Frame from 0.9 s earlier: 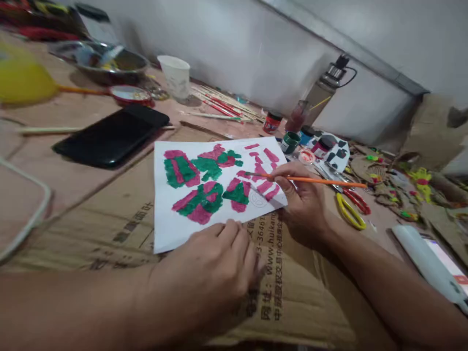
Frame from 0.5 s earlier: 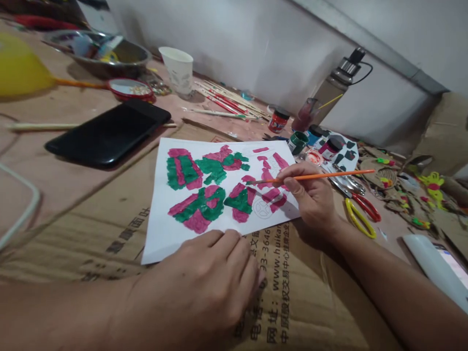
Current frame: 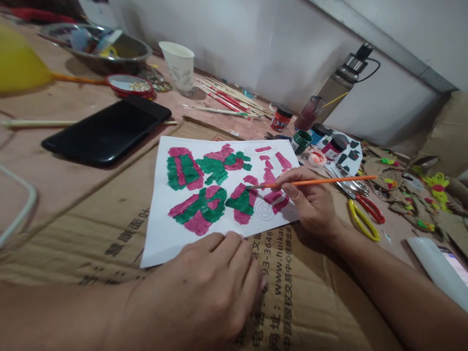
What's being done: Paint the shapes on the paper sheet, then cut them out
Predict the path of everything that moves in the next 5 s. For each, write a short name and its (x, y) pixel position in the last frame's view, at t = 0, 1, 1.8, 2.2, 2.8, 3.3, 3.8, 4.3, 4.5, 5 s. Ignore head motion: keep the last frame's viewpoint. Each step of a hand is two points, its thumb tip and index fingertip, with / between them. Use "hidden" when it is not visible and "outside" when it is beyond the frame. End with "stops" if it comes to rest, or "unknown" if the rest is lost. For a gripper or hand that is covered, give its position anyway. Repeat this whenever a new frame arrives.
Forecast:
orange-handled paintbrush: (312, 181) (313, 180) (315, 180) (312, 180) (306, 179) (307, 178) (312, 178) (317, 177) (318, 176) (323, 178)
left hand: (259, 280)/(245, 280) (253, 282)/(247, 277) (251, 284)/(248, 276) stops

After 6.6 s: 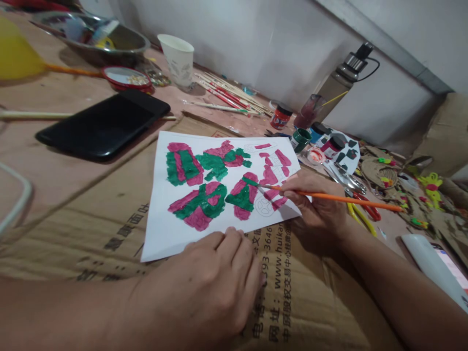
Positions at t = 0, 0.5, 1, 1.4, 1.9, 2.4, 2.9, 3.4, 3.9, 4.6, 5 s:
orange-handled paintbrush: (329, 197) (328, 200) (323, 202) (323, 202) (324, 206) (324, 207) (326, 210) (323, 213) (328, 204) (304, 200) (305, 195)
right hand: (277, 197)/(273, 199) (281, 196)/(274, 202) (280, 196)/(275, 204) (278, 196)/(275, 204) (279, 198)/(274, 205) (280, 198)/(273, 204) (279, 199)/(274, 205) (278, 201)/(272, 205) (279, 197)/(272, 203) (264, 195)/(258, 200) (266, 190)/(260, 194)

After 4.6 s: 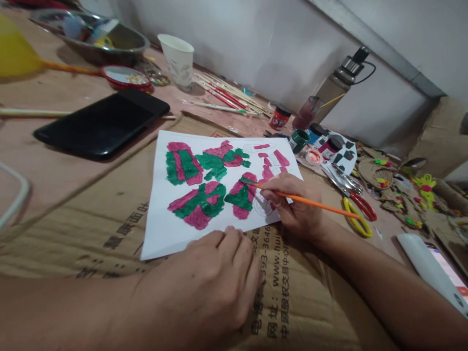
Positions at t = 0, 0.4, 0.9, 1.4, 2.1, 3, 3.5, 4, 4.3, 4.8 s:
orange-handled paintbrush: (303, 200) (303, 195) (301, 188) (301, 181) (306, 177) (360, 222) (336, 220) (336, 222) (338, 223) (393, 141)
left hand: (245, 277)/(243, 269) (248, 279)/(243, 272) (247, 277)/(244, 270) (248, 276)/(242, 271) (248, 275)/(241, 276) (248, 273)/(238, 277) (246, 274)/(238, 276) (250, 275)/(238, 277) (246, 273)/(238, 278) (237, 273)/(237, 273)
right hand: (263, 194)/(258, 200) (265, 189)/(259, 194) (266, 185)/(261, 191) (268, 180)/(264, 188) (272, 178)/(268, 185) (303, 210)/(295, 215) (290, 212)/(280, 218) (288, 214)/(280, 220) (289, 218)/(283, 224) (355, 131)/(344, 140)

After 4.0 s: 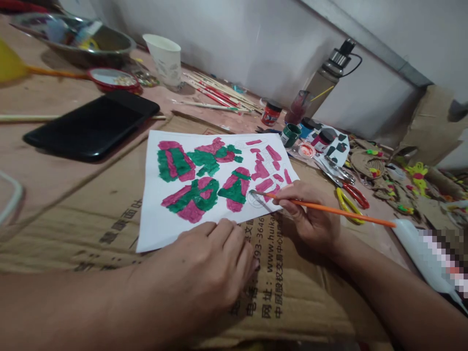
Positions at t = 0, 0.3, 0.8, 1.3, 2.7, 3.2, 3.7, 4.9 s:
orange-handled paintbrush: (322, 208) (325, 208) (376, 127) (317, 116) (320, 208) (318, 204) (321, 208) (319, 204)
left hand: (246, 265)/(234, 267) (241, 263)/(234, 267) (233, 264)/(233, 264) (237, 266)/(232, 263) (242, 266)/(233, 268) (244, 265)/(234, 268) (243, 262)/(233, 269) (247, 264)/(234, 267)
right hand: (278, 204)/(270, 209) (279, 207)/(274, 213) (339, 120)/(331, 130) (303, 121)/(301, 126) (276, 206)/(269, 211) (275, 201)/(267, 208) (274, 203)/(267, 208) (278, 202)/(272, 206)

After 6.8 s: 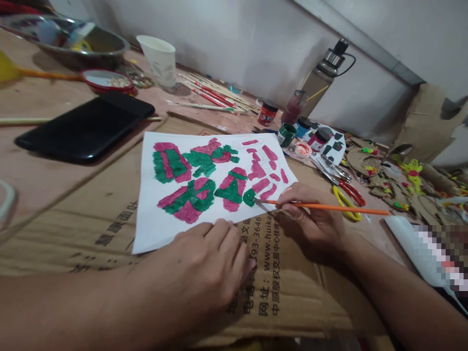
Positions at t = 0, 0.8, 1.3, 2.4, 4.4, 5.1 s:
orange-handled paintbrush: (320, 207) (340, 211) (341, 209) (371, 204) (326, 213) (324, 219)
left hand: (242, 265)/(230, 267) (237, 264)/(231, 265) (244, 261)/(233, 266) (254, 254)/(239, 253) (246, 263)/(241, 257) (244, 263)/(239, 256)
right hand: (279, 207)/(276, 213) (288, 210)/(283, 218) (290, 206)/(284, 210) (319, 192)/(307, 196) (280, 208)/(273, 214) (277, 216)/(272, 222)

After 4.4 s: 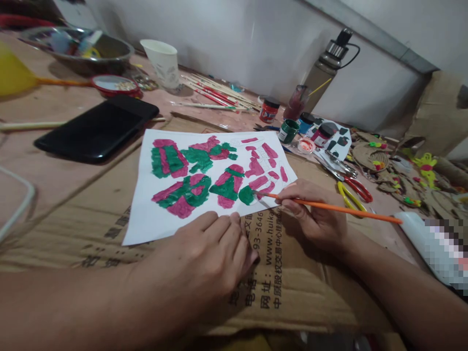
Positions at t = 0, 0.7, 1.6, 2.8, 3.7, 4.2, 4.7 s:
orange-handled paintbrush: (328, 207) (325, 213) (324, 192) (339, 194) (323, 204) stops
left hand: (248, 258)/(244, 252) (246, 258)/(242, 251) (249, 255)/(241, 248) (251, 253)/(238, 251) (254, 251)/(235, 254) stops
right hand: (280, 203)/(274, 209) (277, 211)/(273, 217) (284, 197)/(280, 204) (287, 199)/(286, 203) (276, 204)/(270, 208) stops

